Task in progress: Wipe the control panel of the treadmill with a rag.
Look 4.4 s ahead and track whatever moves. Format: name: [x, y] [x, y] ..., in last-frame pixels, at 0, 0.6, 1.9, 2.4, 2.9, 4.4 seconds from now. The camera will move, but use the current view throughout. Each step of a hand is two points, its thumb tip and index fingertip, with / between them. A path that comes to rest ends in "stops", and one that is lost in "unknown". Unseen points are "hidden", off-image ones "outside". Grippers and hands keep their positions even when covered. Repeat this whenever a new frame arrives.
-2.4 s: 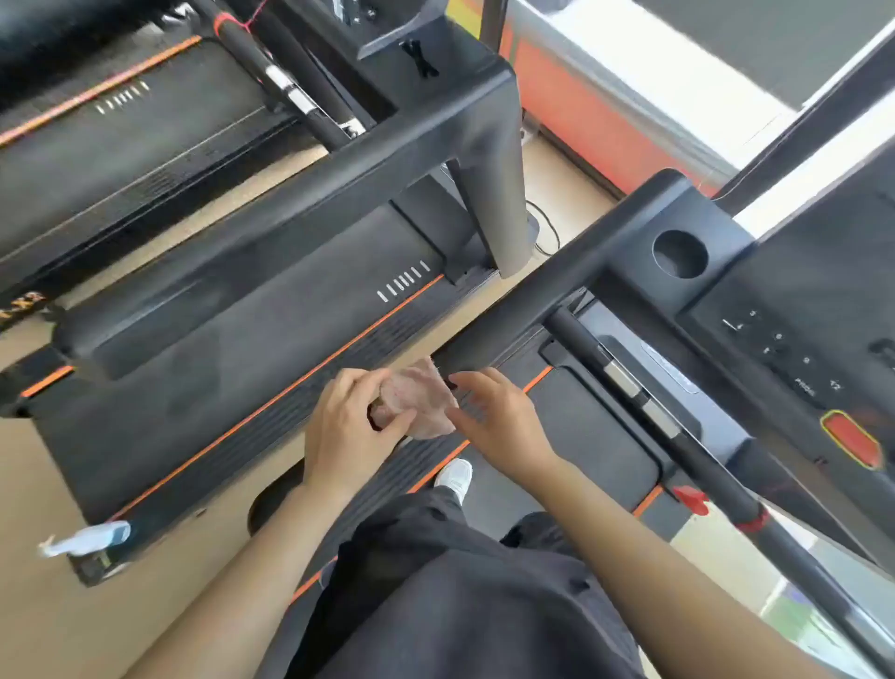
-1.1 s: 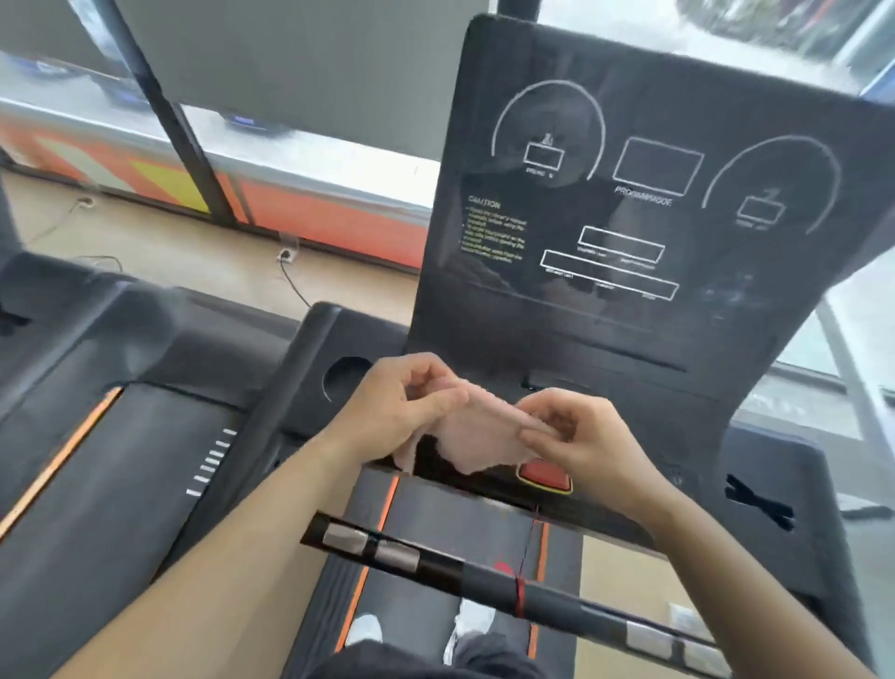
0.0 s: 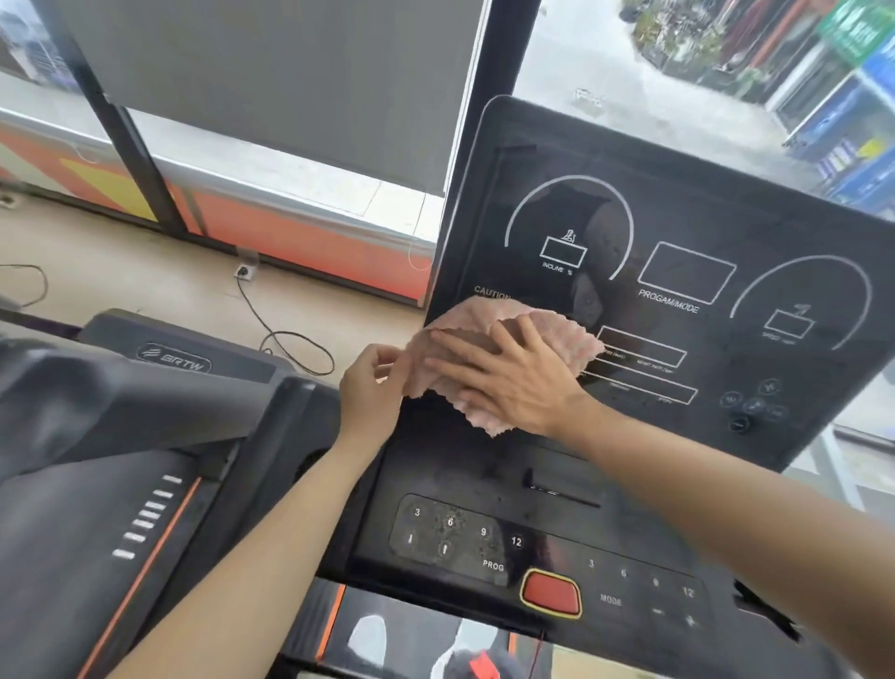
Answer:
pink cleaning rag: [501, 357] [544, 242] [719, 231] [630, 377] [768, 286] [786, 414]
left hand: [406, 352]/[406, 363] [413, 386]/[419, 370] [477, 421]/[421, 374] [522, 463]/[515, 412] [539, 477]/[541, 429] [601, 515]/[601, 452]
right hand: [458, 393]/[429, 347] [477, 268]/[474, 199] [642, 249]/[684, 176] [576, 389]/[601, 337] [701, 288]/[746, 228] [751, 417]/[775, 378]

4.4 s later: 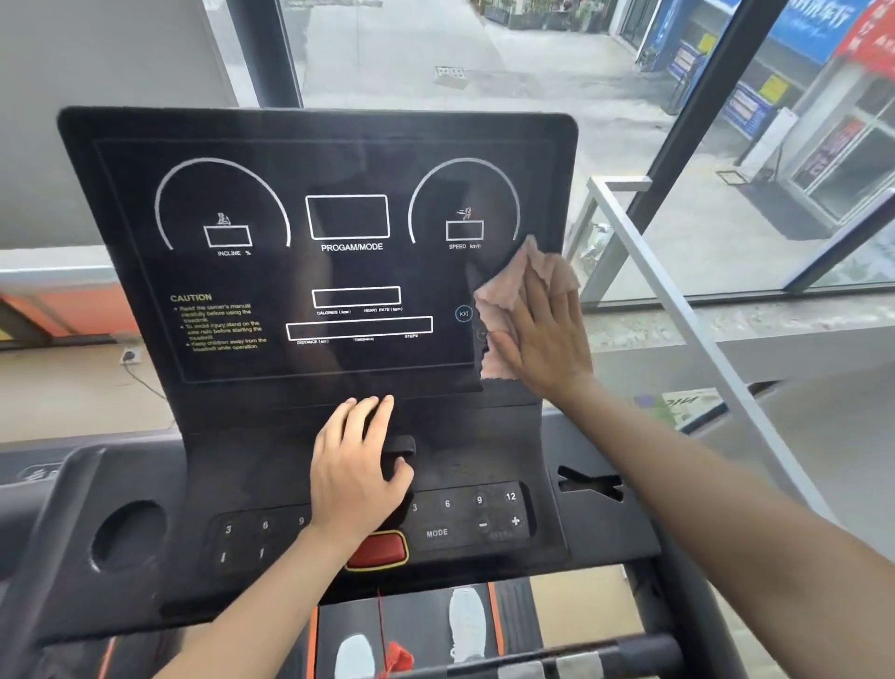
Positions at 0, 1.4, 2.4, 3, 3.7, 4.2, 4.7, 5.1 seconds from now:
pink cleaning rag: [527, 308] [403, 400] [196, 444] [212, 466] [344, 442] [473, 439] [536, 463] [532, 453]
left hand: [394, 461]/[384, 404] [217, 525]/[180, 486] [175, 511]/[176, 483] [256, 538]/[260, 462] [349, 528]/[392, 461] [482, 518]/[516, 453] [541, 532]/[582, 490] [433, 517]/[431, 461]
right hand: [499, 322]/[512, 279] [375, 431]/[344, 403] [236, 489]/[216, 466] [423, 549]/[459, 519] [496, 576]/[528, 535] [504, 586]/[531, 540] [544, 590]/[553, 555] [518, 479]/[508, 439]

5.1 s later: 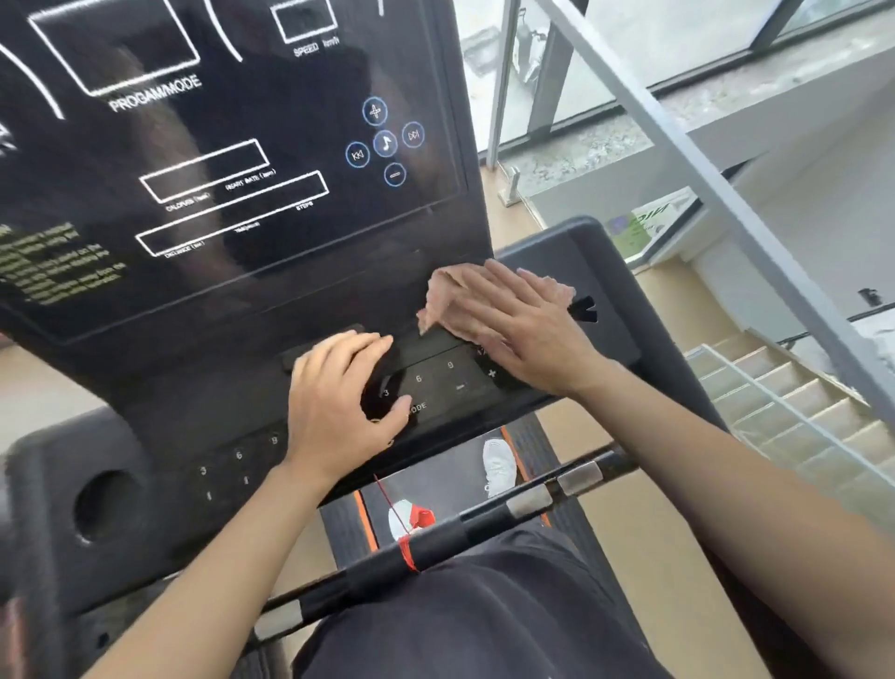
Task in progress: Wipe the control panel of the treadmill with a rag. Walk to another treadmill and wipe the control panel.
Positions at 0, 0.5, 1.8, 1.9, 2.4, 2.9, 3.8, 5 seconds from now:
pink cleaning rag: [489, 301] [529, 349] [343, 429] [322, 438] [204, 484] [238, 597] outside outside
left hand: [401, 396]/[383, 342] [370, 464]/[310, 392] [225, 554]/[153, 530] [220, 554]/[152, 530] [184, 592]/[140, 561] [172, 654]/[136, 612] outside outside
right hand: [481, 332]/[461, 294] [479, 398]/[496, 324] [289, 487]/[306, 399] [268, 499]/[283, 409] [168, 558]/[148, 475] [235, 598]/[225, 598] outside outside

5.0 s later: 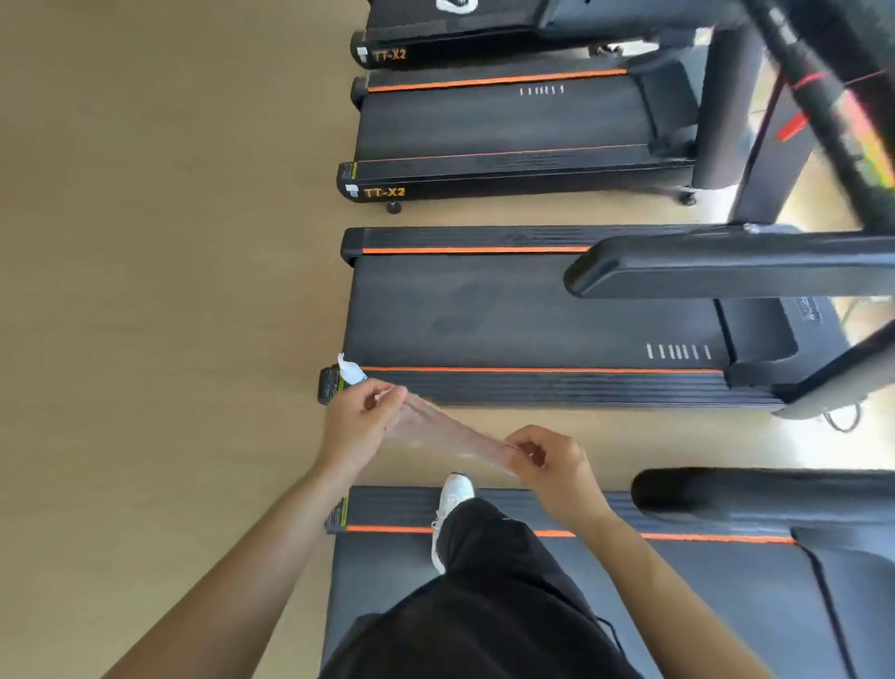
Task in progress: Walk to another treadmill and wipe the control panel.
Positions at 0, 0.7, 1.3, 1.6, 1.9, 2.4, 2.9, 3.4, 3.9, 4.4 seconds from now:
pink cleaning rag: [445, 431] [499, 201] [715, 77] [882, 54] outside outside outside outside outside outside
left hand: [403, 390]/[403, 402] [480, 161]/[482, 169] [687, 57]/[707, 52] [865, 21]/outside outside outside outside outside outside outside
right hand: [508, 452]/[506, 456] [551, 208]/[549, 196] [769, 108]/[759, 81] outside outside outside outside outside outside outside

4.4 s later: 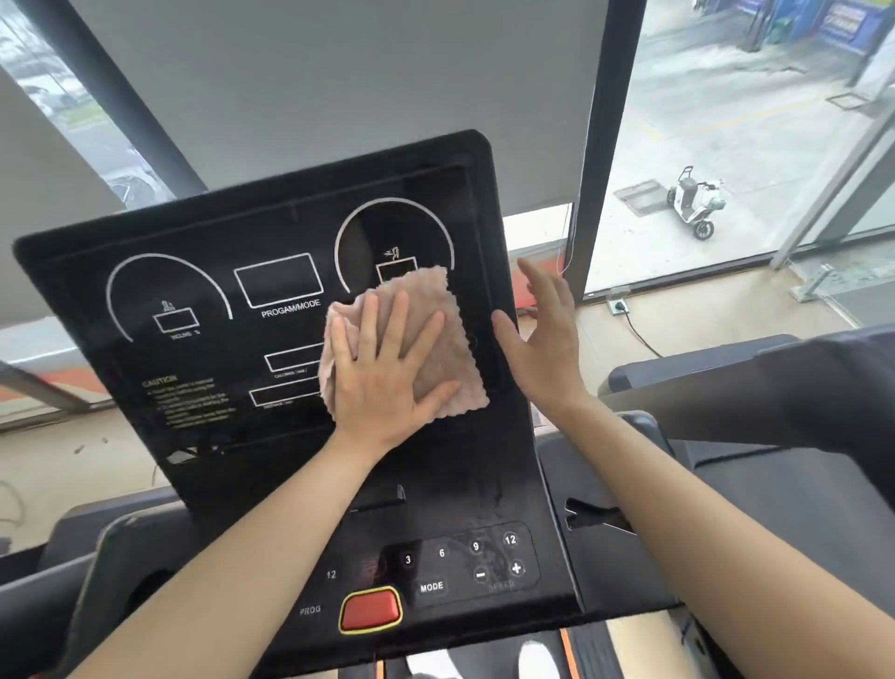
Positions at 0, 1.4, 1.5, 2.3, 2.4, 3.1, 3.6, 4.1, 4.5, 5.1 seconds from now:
pink cleaning rag: [401, 347] [343, 397] [349, 409] [178, 278] [181, 288] [190, 373] [129, 320] [212, 461] [260, 471] [403, 448]
left hand: [452, 378]/[431, 309] [398, 403]/[328, 362] [402, 416]/[334, 375] [241, 249]/[153, 203] [245, 263]/[156, 221] [222, 336]/[143, 333] [122, 288]/[29, 281] [228, 448]/[156, 453] [275, 457]/[223, 463] [420, 439]/[367, 433]
right hand: [499, 313]/[520, 262] [369, 219]/[374, 147] [369, 220]/[374, 149] [248, 245]/[239, 177] [256, 250]/[242, 180] [244, 233]/[245, 184] [249, 234]/[244, 183] [250, 236]/[241, 179] [283, 253]/[252, 185] [485, 399]/[479, 351]

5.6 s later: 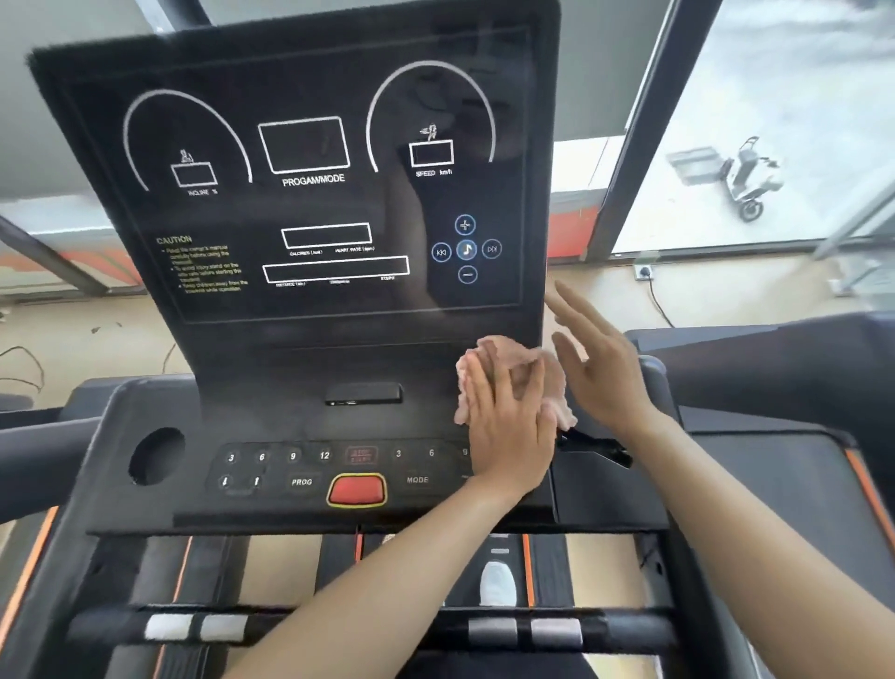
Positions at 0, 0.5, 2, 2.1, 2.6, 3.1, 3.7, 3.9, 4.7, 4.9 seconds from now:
pink cleaning rag: [512, 384] [496, 395] [209, 426] [197, 445] [203, 460] [226, 475] [359, 475] [424, 470] [519, 493] [496, 479]
left hand: [543, 401]/[537, 353] [378, 406]/[399, 392] [146, 540]/[153, 510] [122, 542]/[132, 514] [207, 479]/[220, 431] [244, 498]/[242, 452] [383, 502]/[378, 452] [452, 502]/[447, 451] [387, 550]/[402, 535] [310, 565]/[329, 551]
right hand: [559, 334]/[550, 296] [523, 415]/[505, 382] [190, 491]/[173, 470] [185, 516]/[166, 498] [329, 499]/[341, 458] [412, 543]/[445, 501] [487, 553]/[508, 507] [511, 556]/[519, 517] [472, 532]/[523, 469] [459, 504]/[472, 459]

